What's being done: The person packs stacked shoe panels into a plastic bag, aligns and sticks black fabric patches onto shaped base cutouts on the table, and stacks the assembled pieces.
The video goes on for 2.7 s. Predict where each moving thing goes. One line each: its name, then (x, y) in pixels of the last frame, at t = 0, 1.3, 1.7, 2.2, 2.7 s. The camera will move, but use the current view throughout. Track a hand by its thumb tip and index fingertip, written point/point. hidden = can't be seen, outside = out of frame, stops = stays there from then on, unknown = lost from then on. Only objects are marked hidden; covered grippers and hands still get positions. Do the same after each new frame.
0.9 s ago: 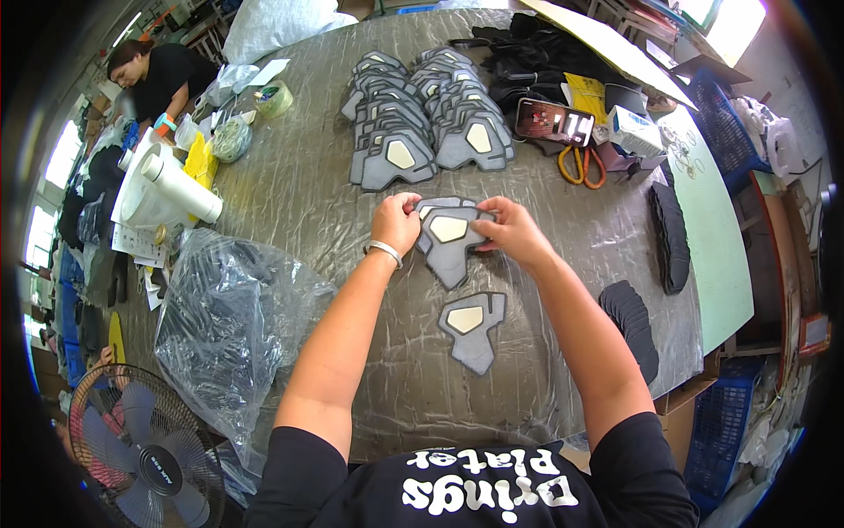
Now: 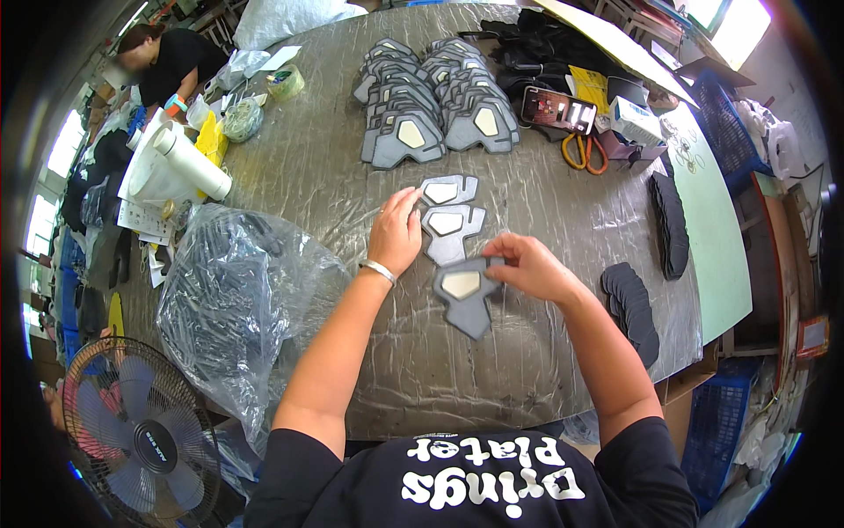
grey shoe panel with cream pad: (466, 293) (481, 335) stops
grey shoe panel with cream pad: (446, 193) (461, 261) stops
black oval fabric patch: hidden hidden (629, 336) (689, 308) (510, 345)
left hand: (415, 213)/(419, 191) (487, 284)/(491, 250) (604, 337)/(626, 317) (619, 337)/(632, 314) (488, 352)/(484, 351)
right hand: (486, 278)/(486, 259) (615, 340)/(626, 329) (623, 331)/(625, 330) (694, 322)/(692, 321) (522, 368)/(532, 346)

